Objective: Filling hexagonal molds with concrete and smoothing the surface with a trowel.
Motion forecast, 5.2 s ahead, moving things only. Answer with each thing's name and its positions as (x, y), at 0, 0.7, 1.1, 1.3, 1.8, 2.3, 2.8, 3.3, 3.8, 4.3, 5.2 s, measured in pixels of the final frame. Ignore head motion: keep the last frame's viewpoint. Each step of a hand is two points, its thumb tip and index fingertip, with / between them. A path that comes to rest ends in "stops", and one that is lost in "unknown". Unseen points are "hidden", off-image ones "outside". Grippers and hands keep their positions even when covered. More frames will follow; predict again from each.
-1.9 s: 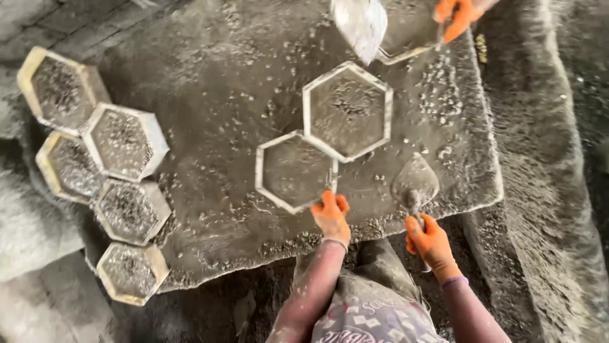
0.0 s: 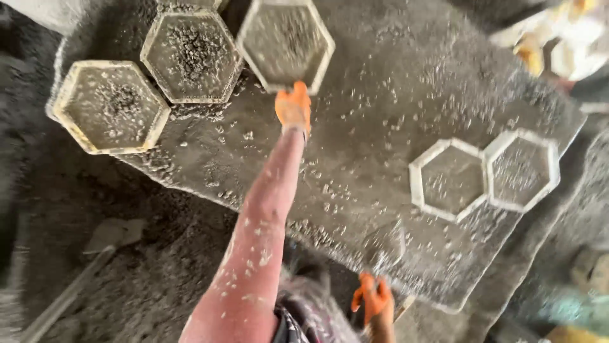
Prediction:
metal trowel: (383, 251) (347, 225) (382, 237) (361, 236) (431, 306) (418, 342) (410, 303) (388, 272) (348, 227) (377, 253) (341, 228)
white hexagonal mold: (285, 43) (350, 231) (350, 231) (356, 230) (385, 244) (439, 267) (466, 275) stops
grey-beige hexagonal mold: (190, 55) (190, 55) (190, 55) (190, 55) (190, 55) (190, 55) (190, 55) (211, 103) (337, 225) stops
left hand: (297, 83)/(299, 91) (305, 261)/(305, 259) (286, 227)/(281, 219) (309, 223)/(301, 211) (330, 230)/(330, 222) (392, 267)/(390, 260) (367, 187)/(363, 188) (233, 124)/(235, 128) (343, 283)/(339, 286) (290, 249)/(286, 239) (299, 226)/(294, 216)
right hand: (368, 276)/(363, 276) (358, 261)/(366, 261) (379, 264)/(386, 267) (365, 263)/(373, 268) (415, 320)/(408, 324) outside (391, 318)/(383, 318) (376, 295)/(371, 295) (354, 262)/(362, 265) (375, 277)/(381, 278) (339, 257)/(341, 260)

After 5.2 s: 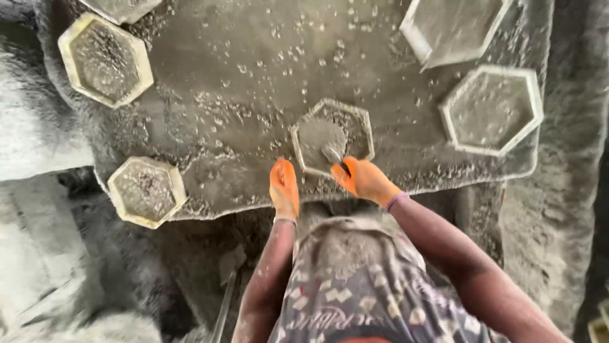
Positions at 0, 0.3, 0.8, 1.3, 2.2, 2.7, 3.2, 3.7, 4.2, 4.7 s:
metal trowel: (323, 143) (320, 153) (402, 147) (379, 151) (352, 147) (347, 146) (415, 155) (397, 143) (334, 112) (317, 123)
grey-beige hexagonal mold: (332, 138) (315, 143) (362, 65) (418, 45) stops
yellowish hexagonal mold: (105, 59) (105, 59) (105, 59) (47, 79) (384, 138) stops
yellowish hexagonal mold: (147, 191) (147, 191) (147, 191) (147, 191) (136, 165) (214, 161) (314, 99) stops
cream hexagonal mold: (124, 8) (124, 8) hidden hidden hidden hidden (27, 4) (119, 99) (194, 176) (261, 164)
left hand: (287, 165)/(282, 160) (294, 170)/(291, 173) (333, 115)/(326, 117) (57, 66)/(73, 61) (149, 191)/(165, 191) (232, 177)/(235, 180) (131, 0)/outside (148, 43)/(145, 38) (254, 188)/(248, 184) (342, 240)/(337, 235)
right hand: (335, 170)/(344, 170) (333, 177)/(347, 181) (398, 180)/(402, 185) (381, 190)/(383, 179) (360, 186)/(359, 171) (354, 185)/(354, 173) (410, 208)/(417, 192) (388, 196)/(391, 184) (352, 155)/(363, 139) (353, 157)/(351, 130)

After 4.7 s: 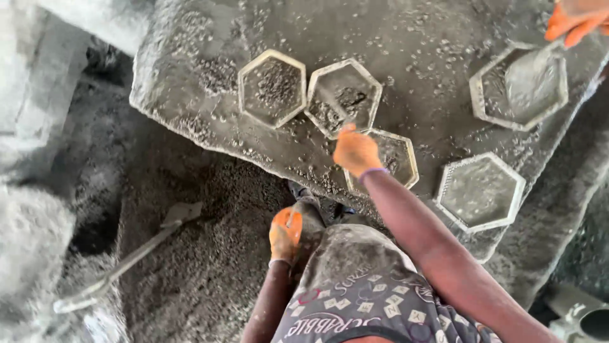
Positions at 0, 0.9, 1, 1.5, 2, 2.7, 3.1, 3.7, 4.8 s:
metal trowel: (335, 105) (385, 95) (384, 95) (404, 111) (486, 126) (375, 151) (260, 215) (189, 223) (270, 145)
yellowish hexagonal mold: (344, 98) (344, 98) (344, 98) (367, 111) (492, 20) (259, 155) stops
left hand: (298, 213)/(294, 210) (338, 148)/(343, 149) (351, 138)/(345, 137) (339, 130)/(332, 135) (421, 69)/(412, 58) (295, 125)/(289, 121) (272, 253)/(264, 244) (241, 276)/(230, 272) (277, 241)/(269, 241)
right hand: (347, 145)/(355, 126) (399, 119)/(408, 125) (401, 117)/(407, 133) (415, 140)/(414, 153) (480, 166)/(466, 171) (386, 192)/(380, 192) (279, 244)/(286, 241) (197, 230)/(207, 225) (281, 177)/(292, 175)

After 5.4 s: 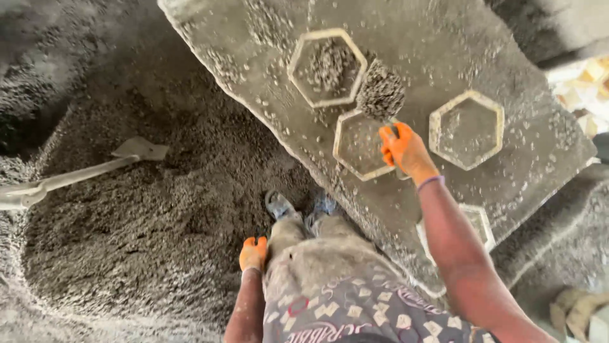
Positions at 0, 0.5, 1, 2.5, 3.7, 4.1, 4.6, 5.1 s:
metal trowel: (381, 95) (376, 126) (397, 95) (106, 186) (366, 172) (332, 173) (344, 175) (341, 171)
left hand: (263, 238)/(253, 239) (253, 225)/(245, 225) (256, 226)/(247, 226) (182, 258)/(168, 254) (234, 252)/(224, 247) (239, 271)/(227, 265) (234, 279)/(227, 276) (238, 252)/(226, 246)
right hand: (382, 130)/(383, 135) (378, 167)/(385, 166) (390, 132)/(394, 137) (116, 198)/(128, 195) (369, 211)/(386, 213) (346, 205)/(355, 206) (341, 201)/(343, 216) (341, 201)/(347, 215)

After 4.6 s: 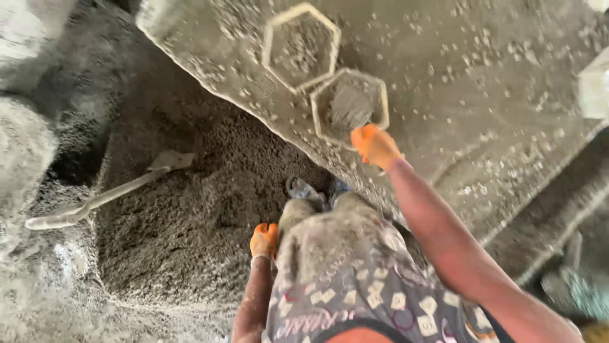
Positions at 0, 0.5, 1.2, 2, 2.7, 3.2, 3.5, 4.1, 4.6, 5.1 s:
metal trowel: (352, 107) (353, 109) (316, 56) (237, 72) (262, 99) (417, 224) (429, 229) (393, 122) (393, 37) outside
cream hexagonal mold: (301, 47) (301, 47) (301, 47) (301, 47) (259, 91) (409, 113) (478, 131) stops
left hand: (274, 225)/(269, 226) (274, 201)/(264, 200) (293, 92)/(283, 79) (192, 131)/(184, 125) (227, 98)/(225, 96) (372, 127)/(367, 128) (438, 167)/(435, 168) (290, 140)/(275, 122) (295, 81)/(273, 47) (309, 90)/(285, 59)
right hand: (353, 132)/(358, 147) (358, 137)/(367, 151) (324, 76)/(336, 80) (237, 97)/(244, 112) (266, 129)/(270, 142) (401, 241)/(400, 246) (413, 245)/(407, 249) (379, 158)/(378, 160) (383, 57)/(385, 65) (439, 14)/(426, 27)

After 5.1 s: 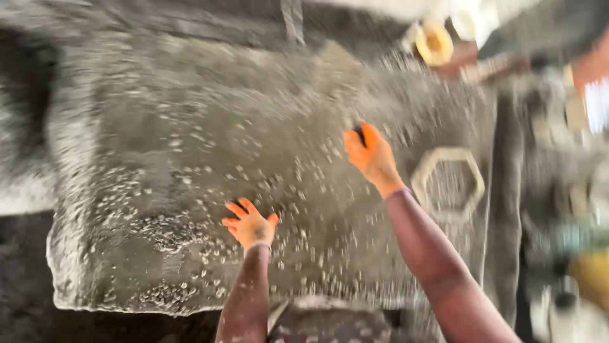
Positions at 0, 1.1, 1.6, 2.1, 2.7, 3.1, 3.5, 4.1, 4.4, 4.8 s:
metal trowel: (340, 78) outside (318, 84) (407, 217) (487, 139) (509, 90) (430, 162) (373, 193) (379, 201) (385, 208)
left hand: (274, 213)/(236, 198) (270, 213)/(237, 195) (274, 212)/(240, 192) (279, 204)/(243, 184) (348, 283)/(321, 263) (366, 276)/(333, 258) (360, 285)/(327, 266) (357, 276)/(324, 259) (356, 277)/(322, 260) (364, 283)/(330, 263)
right hand: (361, 125)/(357, 141) outside (327, 119)/(330, 141) (408, 255)/(411, 254) (484, 176)/(492, 164) (506, 111)/(502, 121) (460, 188)/(461, 173) (410, 223)/(403, 208) (482, 147)/(493, 133) (401, 253)/(400, 227)

